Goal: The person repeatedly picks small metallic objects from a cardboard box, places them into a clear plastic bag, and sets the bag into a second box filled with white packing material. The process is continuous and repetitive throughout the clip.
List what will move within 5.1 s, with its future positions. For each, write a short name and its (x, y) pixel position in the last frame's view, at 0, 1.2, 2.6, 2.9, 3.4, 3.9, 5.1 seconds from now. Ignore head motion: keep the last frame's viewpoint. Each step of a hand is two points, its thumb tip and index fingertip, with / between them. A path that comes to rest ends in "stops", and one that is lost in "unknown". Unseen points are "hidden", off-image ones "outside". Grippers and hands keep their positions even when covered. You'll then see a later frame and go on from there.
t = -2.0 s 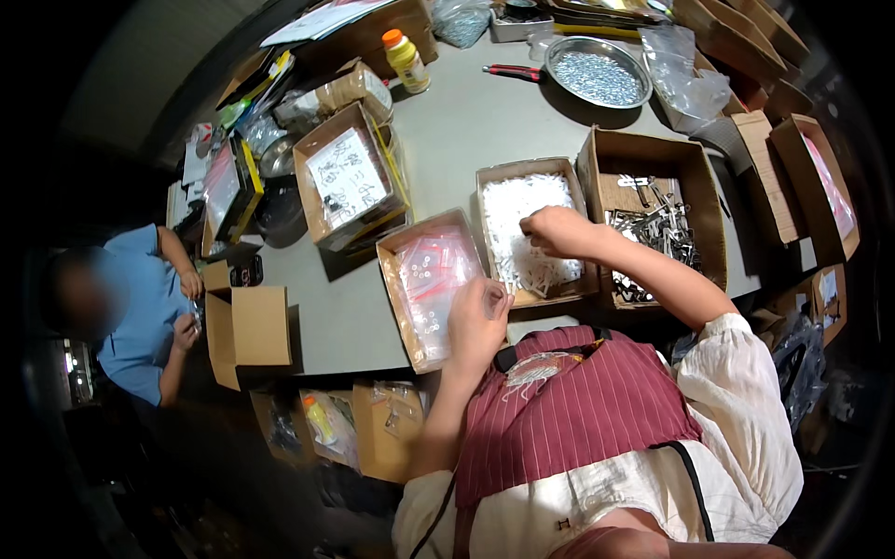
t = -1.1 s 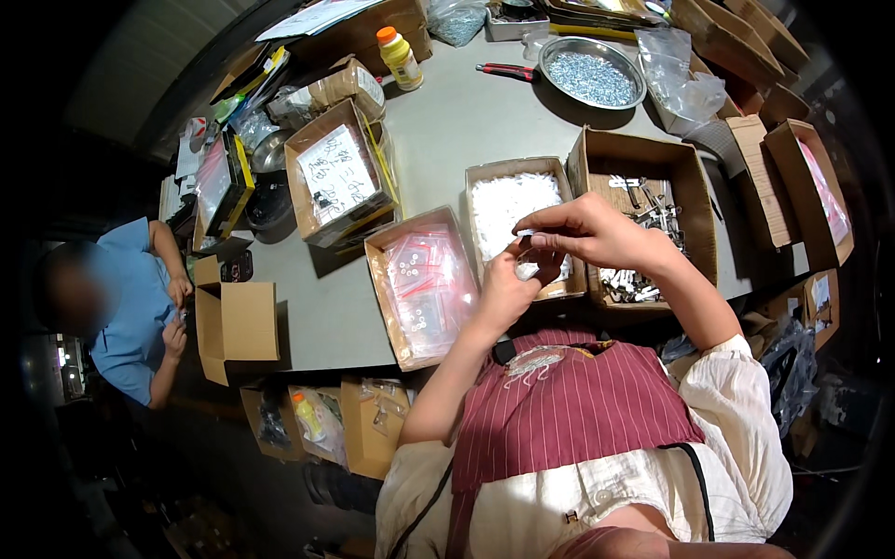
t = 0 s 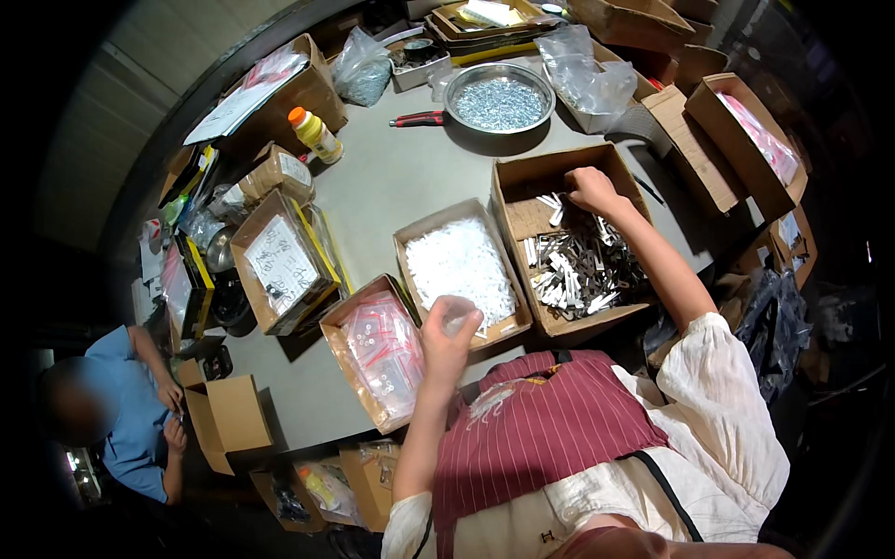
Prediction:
small clear zip bag: (454, 319) (459, 320) (434, 312) (410, 364) (341, 466) (354, 483) hidden
small clear zip bag: hidden hidden hidden hidden (370, 350) (379, 351) (424, 357)
flat metal brackets: (566, 190) (540, 204) (448, 310) (422, 357) (346, 459) hidden hidden
left hand: (477, 313)/(468, 308) (480, 311)/(470, 305) (410, 299)/(412, 295) (398, 349)/(398, 348) (339, 471)/(341, 470) (362, 434)/(347, 426) (416, 342)/(417, 329)
right hand: (570, 196)/(570, 184) (547, 185)/(551, 176) (453, 289)/(448, 266) (418, 347)/(412, 332) (389, 366)/(375, 355) (378, 349)/(389, 345) (466, 297)/(453, 287)

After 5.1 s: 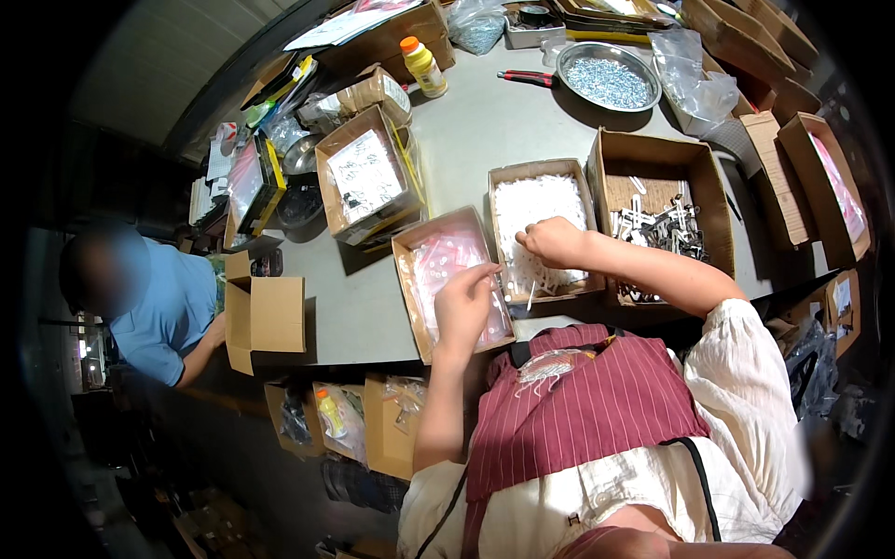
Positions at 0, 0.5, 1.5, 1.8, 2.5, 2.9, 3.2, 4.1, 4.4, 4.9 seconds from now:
small clear zip bag: (491, 296) (496, 298) (532, 268) (538, 272) (534, 270) (530, 277) (539, 273) (534, 267) (511, 286) (417, 335)
flat metal brackets: hidden hidden hidden hidden (611, 210) (609, 214) (612, 216) (533, 270) (510, 289) (427, 348)
left hand: (487, 278)/(491, 267) (500, 266)/(493, 267) (541, 269)/(532, 248) (543, 283)/(533, 253) (552, 271)/(544, 259) (549, 277)/(541, 265) (559, 271)/(551, 263) (564, 269)/(555, 250) (542, 287)/(536, 257) (399, 321)/(399, 316)
right hand: (541, 254)/(532, 241) (557, 237)/(557, 226) (580, 265)/(542, 257) (576, 300)/(544, 296) (612, 209)/(618, 202) (616, 239)/(612, 231) (619, 233)/(612, 220) (575, 243)/(554, 226) (550, 294)/(520, 282) (421, 317)/(412, 288)

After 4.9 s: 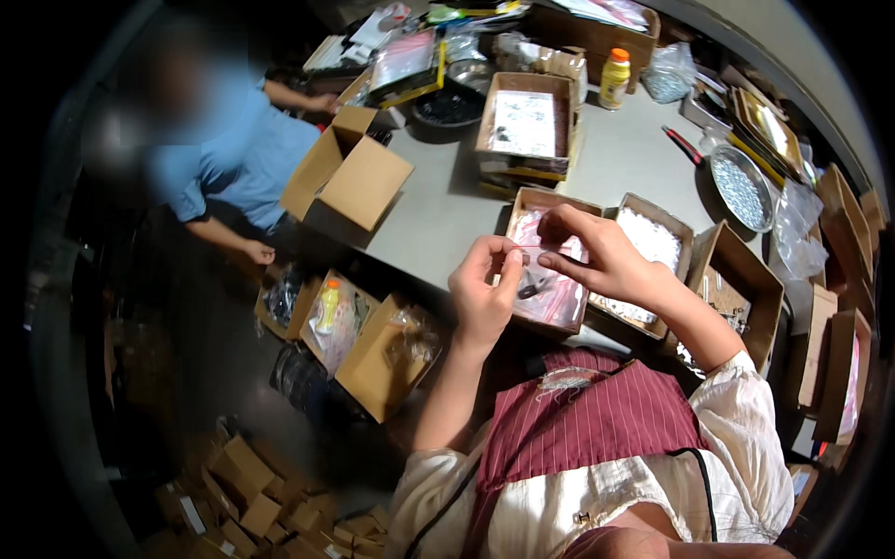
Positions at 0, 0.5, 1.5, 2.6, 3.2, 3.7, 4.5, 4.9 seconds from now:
small clear zip bag: (530, 274) (463, 290) (403, 324) hidden hidden hidden hidden hidden
small clear zip bag: hidden hidden (556, 248) (553, 317) (561, 297) (588, 291) (646, 282) (660, 286)
flat metal brackets: (529, 291) (462, 301) hidden hidden hidden hidden hidden hidden
small white plastic pieces: hidden hidden hidden hidden hidden (655, 260) (656, 276) (669, 283)
left hand: (517, 253)/(518, 249) (436, 268)/(439, 269) (462, 272)/(465, 269) (553, 305)/(557, 305) (560, 286)/(570, 282) (604, 263)/(595, 264) (646, 287)/(646, 274) (651, 291)/(658, 275)
right hand: (546, 261)/(554, 233) (473, 267)/(479, 273) (564, 251)/(561, 242) (579, 358)/(563, 337) (630, 269)/(632, 266) (657, 259)/(655, 260) (665, 295)/(664, 279) (681, 289)/(676, 282)

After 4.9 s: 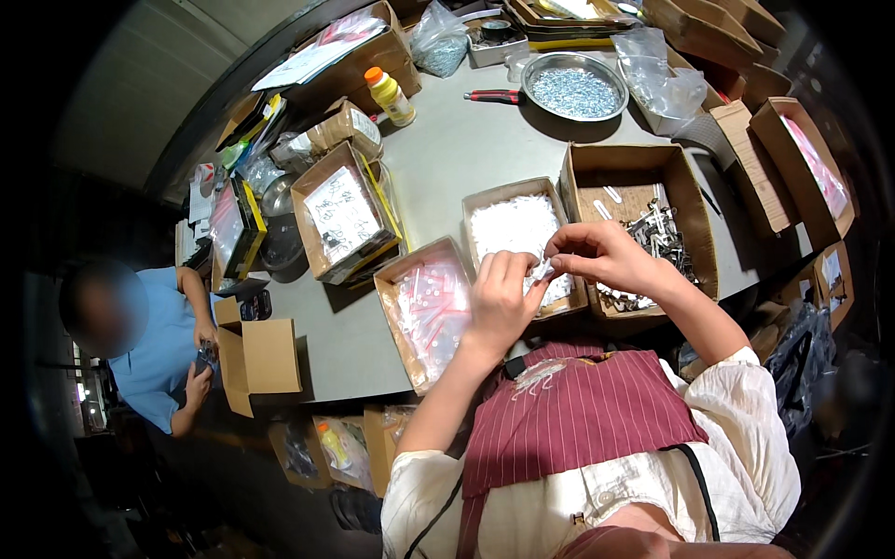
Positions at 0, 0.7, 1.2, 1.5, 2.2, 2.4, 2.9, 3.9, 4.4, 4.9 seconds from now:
small clear zip bag: (540, 273) (526, 279) (528, 280) (515, 297) (532, 275) (534, 270) (546, 275) (415, 387) (405, 430) hidden
flat metal brackets: hidden hidden hidden (603, 214) (602, 209) (604, 202) (544, 278) (424, 389) hidden hidden
left hand: (539, 278)/(531, 264) (533, 278)/(521, 259) (549, 278)/(537, 264) (535, 295)/(524, 280) (560, 284)/(547, 261) (562, 276)/(549, 257) (561, 283)/(551, 265) (396, 375)/(394, 374) (389, 429)/(388, 428) (409, 333)/(395, 307)
right hand: (558, 264)/(552, 257) (570, 296)/(542, 286) (596, 184)/(594, 184) (627, 235)/(619, 228) (621, 230)/(618, 222) (610, 217)/(613, 208) (556, 293)/(551, 296) (413, 376)/(411, 363) (449, 304)/(448, 295) (451, 294)/(456, 287)

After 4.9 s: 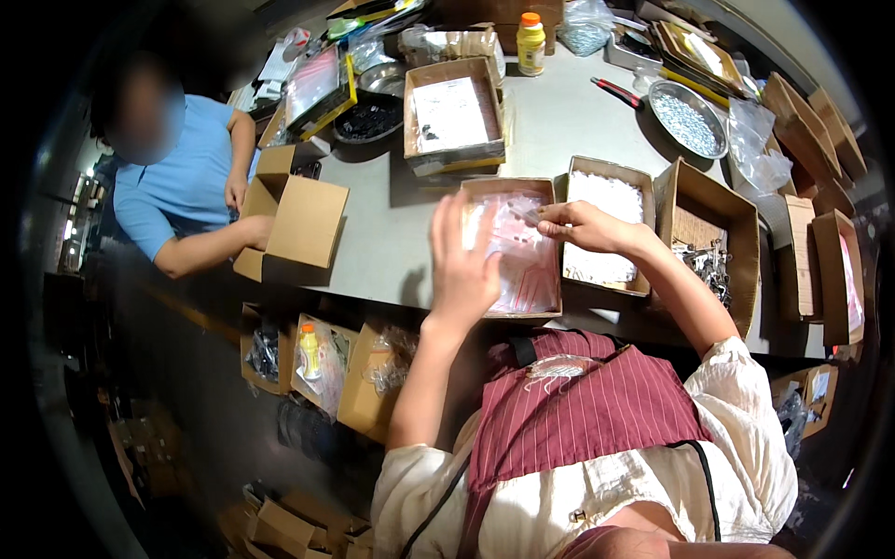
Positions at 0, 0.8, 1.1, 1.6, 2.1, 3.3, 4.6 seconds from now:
small clear zip bag: (529, 224) (522, 245) (498, 237) (531, 230) (583, 239) (603, 253) (645, 235)
flat metal brackets: hidden hidden hidden hidden hidden (684, 245) (666, 256)
left hand: (490, 246)/(494, 212) (518, 231)/(521, 222) (504, 224)/(495, 230) (543, 220)/(537, 219) (592, 241)/(581, 229) (614, 258)/(611, 247) (664, 233)/(659, 234)
right hand: (538, 229)/(538, 228) (535, 250)/(534, 246) (583, 213)/(587, 191) (608, 210)/(603, 205) (624, 223)/(615, 211) (688, 247)/(692, 240) (683, 274)/(685, 256)

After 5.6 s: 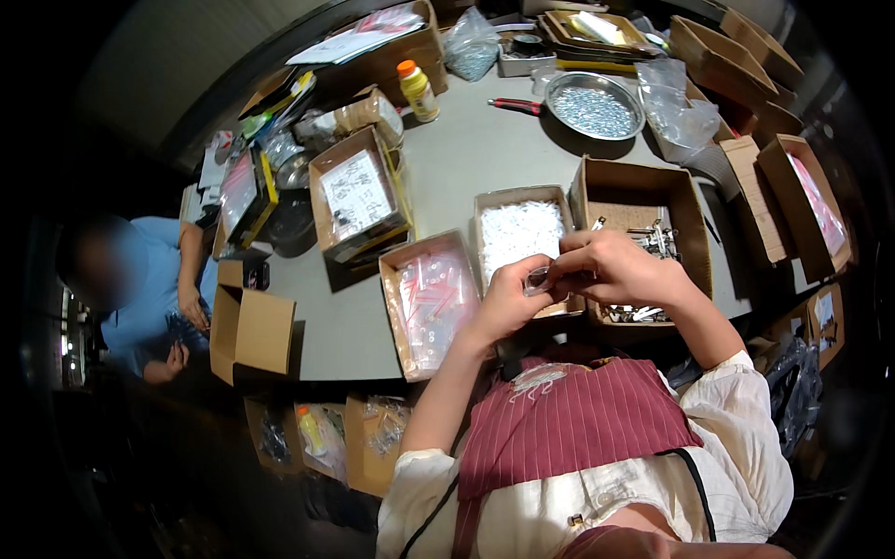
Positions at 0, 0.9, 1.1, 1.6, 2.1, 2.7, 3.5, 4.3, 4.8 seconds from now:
small clear zip bag: (538, 281) (417, 353) (351, 386) hidden hidden hidden hidden hidden hidden
small clear zip bag: hidden hidden hidden (432, 284) (451, 280) (508, 335) (492, 300) (501, 279) (518, 274)
flat metal brackets: (538, 279) (419, 359) (357, 393) hidden hidden hidden hidden hidden hidden
left hand: (558, 292)/(557, 274) (395, 340)/(396, 341) (334, 387)/(336, 388) (366, 381)/(364, 375) (454, 295)/(439, 273) (486, 301)/(482, 308) (492, 298)/(488, 274) (516, 281)/(507, 268) (535, 281)/(530, 264)
right hand: (577, 290)/(559, 277) (416, 343)/(416, 329) (427, 324)/(425, 307) (433, 284)/(438, 280) (456, 272)/(446, 267) (528, 332)/(527, 329) (538, 328)/(504, 311) (541, 249)/(536, 243) (545, 268)/(524, 254)

